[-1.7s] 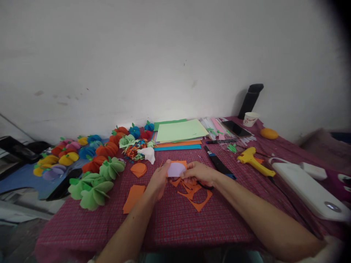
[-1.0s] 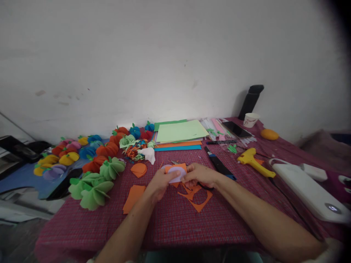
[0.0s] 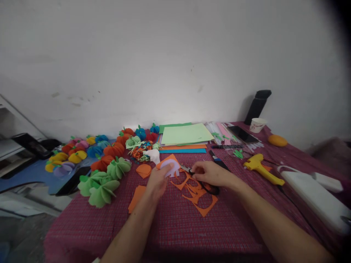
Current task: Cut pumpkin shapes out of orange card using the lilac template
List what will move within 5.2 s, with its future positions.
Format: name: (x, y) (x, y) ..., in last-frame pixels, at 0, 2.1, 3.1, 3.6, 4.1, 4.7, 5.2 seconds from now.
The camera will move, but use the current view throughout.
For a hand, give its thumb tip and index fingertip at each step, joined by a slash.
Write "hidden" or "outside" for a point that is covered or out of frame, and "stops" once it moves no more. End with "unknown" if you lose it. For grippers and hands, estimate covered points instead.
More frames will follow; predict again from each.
lilac paper template: (171, 167) (156, 162) (156, 162) (154, 163) (159, 163) stops
orange card piece: (169, 162) (153, 158) (153, 158) (152, 158) (155, 159) stops
black-handled scissors: (202, 181) hidden (180, 176) (182, 175) stops
left hand: (174, 165)/(173, 164) (157, 159)/(158, 158) (157, 159)/(159, 158) (158, 159)/(159, 158) (161, 160)/(163, 160) stops

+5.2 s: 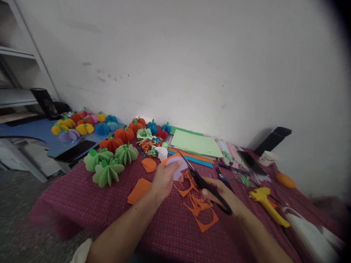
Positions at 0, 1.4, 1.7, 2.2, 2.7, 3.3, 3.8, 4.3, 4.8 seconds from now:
lilac paper template: (178, 164) (184, 171) (186, 174) (187, 175) (187, 176) (190, 181) (191, 183) (192, 184) (193, 186)
orange card piece: (174, 158) (179, 165) (180, 167) (182, 168) (184, 169) (187, 174) (188, 175) (189, 176) (189, 177)
black-handled scissors: (202, 183) (213, 187) (212, 187) (211, 187) (213, 189) (218, 193) (220, 193) (222, 193) (224, 193)
left hand: (182, 162)/(182, 162) (188, 172)/(189, 171) (191, 175)/(191, 173) (191, 176)/(192, 175) (192, 178)/(194, 176) (195, 184)/(197, 180) (198, 185)/(198, 182) (196, 187)/(197, 184) (196, 189)/(198, 186)
right hand: (202, 192)/(191, 183) (217, 199)/(202, 186) (218, 199)/(204, 192) (216, 198)/(205, 195) (217, 198)/(210, 198) (224, 204)/(211, 201) (225, 204)/(215, 203) (227, 204)/(217, 202) (229, 204)/(218, 201)

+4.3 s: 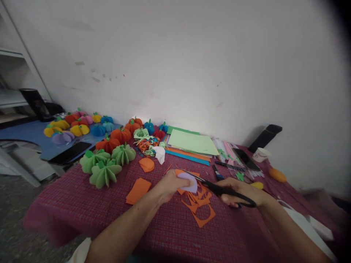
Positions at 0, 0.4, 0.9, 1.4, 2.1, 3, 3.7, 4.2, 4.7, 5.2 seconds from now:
lilac paper template: (189, 182) (190, 184) (191, 186) (191, 188) (190, 186) (191, 191) (187, 171) (183, 173) (179, 172) (180, 173)
orange card piece: (186, 174) (187, 175) (188, 177) (190, 179) (189, 178) (188, 181) (189, 163) (185, 163) (182, 164) (182, 163)
black-handled scissors: (218, 189) (220, 189) (222, 190) (224, 191) (231, 178) (197, 176) (204, 164) (200, 166) (218, 200) (209, 203)
left hand: (194, 184)/(195, 182) (194, 186)/(195, 183) (194, 189)/(194, 186) (193, 191)/(195, 188) (194, 189)/(193, 185) (192, 193)/(190, 190) (189, 167)/(189, 165) (187, 167)/(187, 167) (184, 165)/(182, 165) (184, 166)/(182, 166)

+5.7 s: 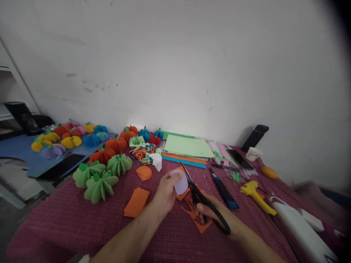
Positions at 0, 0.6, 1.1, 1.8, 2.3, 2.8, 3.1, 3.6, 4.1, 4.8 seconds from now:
lilac paper template: (180, 182) (180, 183) (181, 183) (182, 185) (182, 185) (183, 186) (183, 187) (185, 188) (185, 189) (188, 193)
orange card piece: (179, 171) (179, 172) (180, 172) (184, 173) (185, 173) (185, 173) (186, 174) (189, 177) (190, 178) (185, 180)
black-handled scissors: (199, 197) (197, 195) (197, 196) (202, 196) (201, 196) (201, 196) (202, 196) (207, 198) (208, 198) (212, 199)
left hand: (184, 175)/(182, 176) (185, 175)/(182, 177) (184, 175)/(183, 177) (186, 177)/(185, 178) (187, 178)/(186, 179) (188, 179)/(186, 180) (188, 180)/(187, 181) (189, 182)/(189, 182) (191, 184)/(190, 182) (194, 188)/(191, 188)
right hand: (197, 205)/(194, 205) (194, 205)/(189, 198) (195, 205)/(193, 205) (201, 206)/(204, 210) (200, 207)/(200, 208) (200, 205)/(201, 210) (202, 206)/(205, 211) (207, 210)/(205, 211) (208, 210)/(209, 212) unknown

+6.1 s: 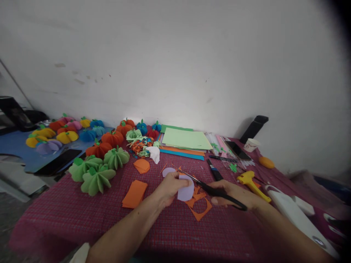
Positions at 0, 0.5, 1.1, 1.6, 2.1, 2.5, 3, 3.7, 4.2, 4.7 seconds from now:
lilac paper template: (186, 188) (187, 191) (188, 195) (187, 193) (177, 174) (175, 169) (184, 168) (190, 172) stops
black-handled scissors: (211, 190) (216, 190) (219, 186) (218, 182) (199, 171) (196, 177) (201, 178) (207, 186) stops
left hand: (193, 184)/(190, 183) (194, 187)/(192, 186) (194, 193)/(194, 190) (194, 190)/(193, 188) (181, 168)/(179, 167) (175, 163)/(174, 162) (182, 168)/(179, 164) (185, 168)/(184, 168) (186, 169)/(185, 173) (188, 171)/(185, 172)
right hand: (212, 202)/(203, 199) (217, 202)/(208, 197) (226, 201)/(212, 194) (222, 194)/(219, 194) (196, 178)/(198, 170) (202, 184)/(199, 178) (201, 174)/(199, 174) (197, 176)/(196, 177) (198, 174)/(198, 176) (200, 170)/(197, 173)

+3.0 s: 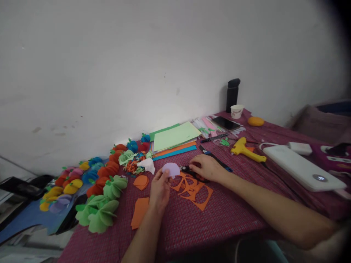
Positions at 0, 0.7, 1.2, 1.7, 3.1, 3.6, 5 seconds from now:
lilac paper template: (172, 170) (178, 171) (180, 170) (179, 171) (180, 173) (181, 174) (181, 180)
black-handled scissors: (191, 172) (199, 177) stops
left hand: (169, 171)/(167, 168) (171, 170)/(173, 170) (172, 170)/(175, 173) (175, 172)/(176, 172) (176, 173)/(177, 174) (176, 172)/(179, 173) (177, 173)/(180, 173)
right hand: (191, 167)/(190, 168) (185, 172)/(186, 173) (187, 169)/(188, 170) (186, 164)/(186, 168) (187, 173)/(188, 167) (187, 168)/(189, 177) (185, 177)/(188, 185)

